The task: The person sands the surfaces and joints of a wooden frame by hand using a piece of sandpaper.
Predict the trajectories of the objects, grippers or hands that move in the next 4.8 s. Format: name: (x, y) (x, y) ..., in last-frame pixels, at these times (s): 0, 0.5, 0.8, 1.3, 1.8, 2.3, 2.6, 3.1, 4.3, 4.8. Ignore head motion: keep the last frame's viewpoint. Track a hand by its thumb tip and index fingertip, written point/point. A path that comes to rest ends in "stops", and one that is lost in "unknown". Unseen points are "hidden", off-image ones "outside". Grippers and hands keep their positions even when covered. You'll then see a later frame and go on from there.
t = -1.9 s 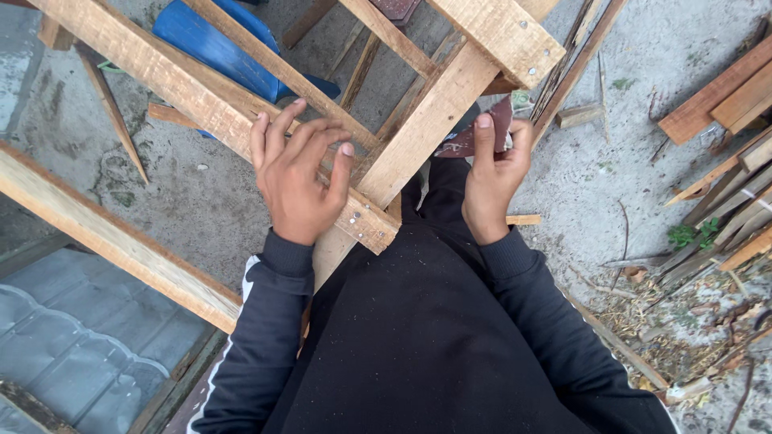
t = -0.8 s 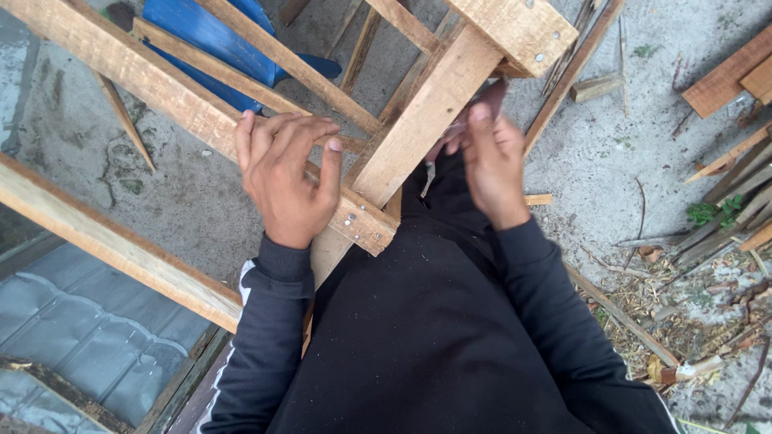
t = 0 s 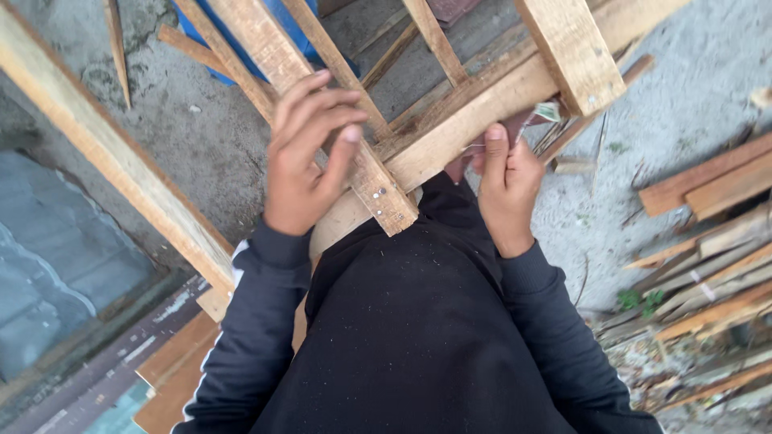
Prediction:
maroon sandpaper piece: (507, 133) (430, 136) (334, 115) (313, 106) (377, 164) (347, 174) (273, 239) (326, 204) (360, 237) (318, 209)
left hand: (351, 128)/(356, 120) (211, 200)/(167, 170) (205, 199)/(161, 169) (222, 214)/(192, 178) (219, 220)/(224, 208) (224, 213)/(230, 207) (220, 213)/(227, 212) (229, 226)/(235, 226) (241, 229)/(243, 231) (189, 189)/(194, 181)
right hand: (478, 142)/(466, 159) (427, 145)/(445, 145) (335, 156)/(359, 156) (328, 151)/(349, 161) (368, 189)/(386, 191) (363, 211)/(348, 188) (310, 253)/(283, 234) (333, 237)/(309, 218) (349, 246)/(355, 239) (291, 234)/(294, 232)

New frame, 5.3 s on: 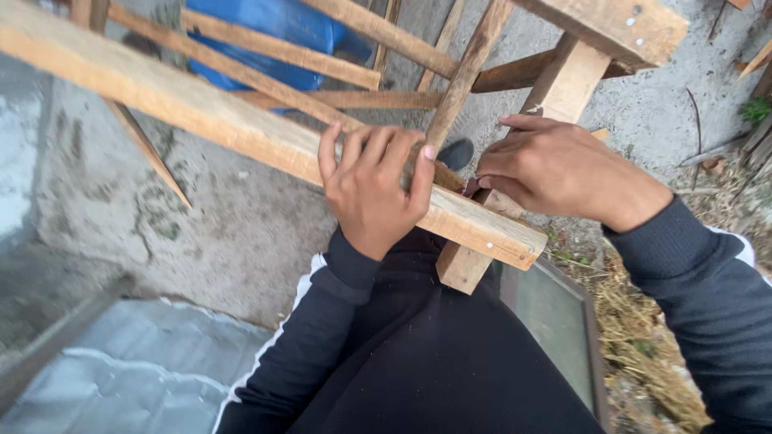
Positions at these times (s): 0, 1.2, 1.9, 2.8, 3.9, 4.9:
maroon sandpaper piece: (475, 188) (447, 182) hidden hidden hidden hidden
left hand: (425, 146)/(418, 141) (340, 151)/(336, 129) (333, 132)/(322, 139) (247, 95)/(246, 94) (30, 6)/outside outside
right hand: (491, 174)/(493, 164) (424, 201)/(456, 156) (386, 208)/(420, 159) (349, 126)/(377, 169) (297, 81)/(334, 122) (162, 55)/(224, 79)

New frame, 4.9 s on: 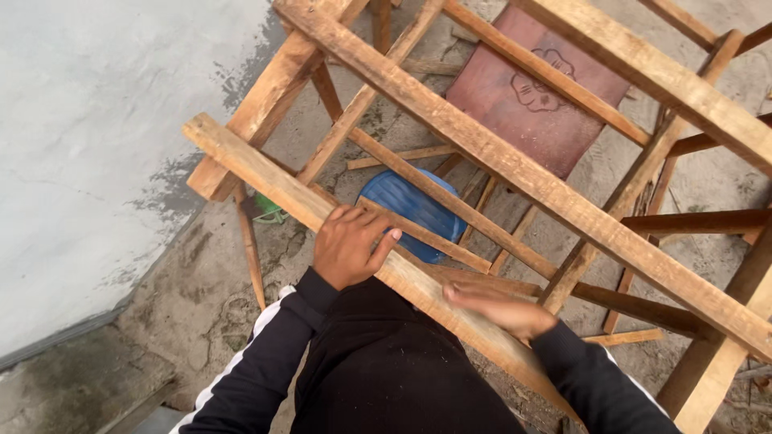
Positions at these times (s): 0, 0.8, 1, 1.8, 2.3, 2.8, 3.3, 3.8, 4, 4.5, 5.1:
maroon sandpaper piece: hidden hidden hidden hidden hidden hidden hidden (509, 328) (512, 327) (516, 360) (323, 208)
left hand: (398, 232)/(390, 228) (319, 177)/(324, 177) (317, 172)/(324, 175) (278, 131)/(285, 131) (269, 123)/(284, 122) (306, 151)/(305, 151) (398, 237)/(400, 227) (422, 246)/(417, 241) (423, 246)/(416, 243) (424, 248)/(419, 244) (323, 179)/(309, 185)
right hand: (456, 296)/(453, 296) (411, 230)/(415, 252) (390, 201)/(390, 231) (337, 157)/(329, 192) (341, 153)/(336, 184) (356, 179)/(363, 210) (428, 223)/(414, 249) (504, 346)/(509, 347) (522, 342)/(518, 338) (483, 373)/(517, 358) (304, 215)/(335, 195)

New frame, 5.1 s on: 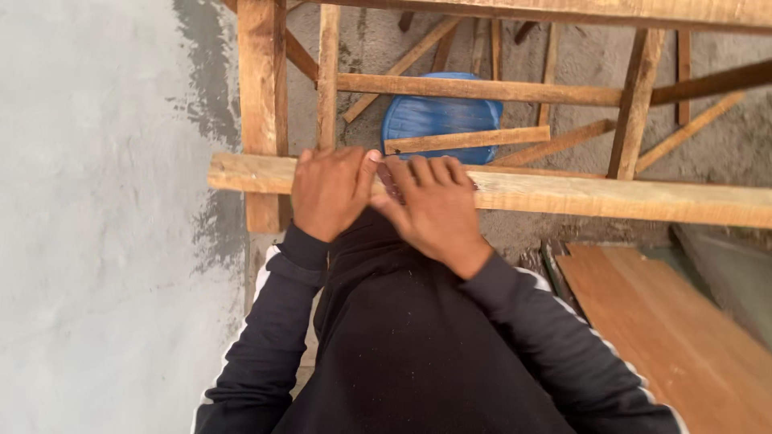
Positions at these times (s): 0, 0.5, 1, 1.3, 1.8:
maroon sandpaper piece: (393, 182) (500, 160) (676, 189) (619, 189) (647, 185)
left hand: (377, 153)/(362, 169) (373, 154)/(366, 164) (487, 197)/(491, 157) (492, 168)/(467, 177) (491, 187)/(480, 158)
right hand: (381, 201)/(395, 161) (493, 164)/(493, 167) (682, 193)/(680, 164) (633, 200)/(637, 185) (664, 200)/(660, 175)

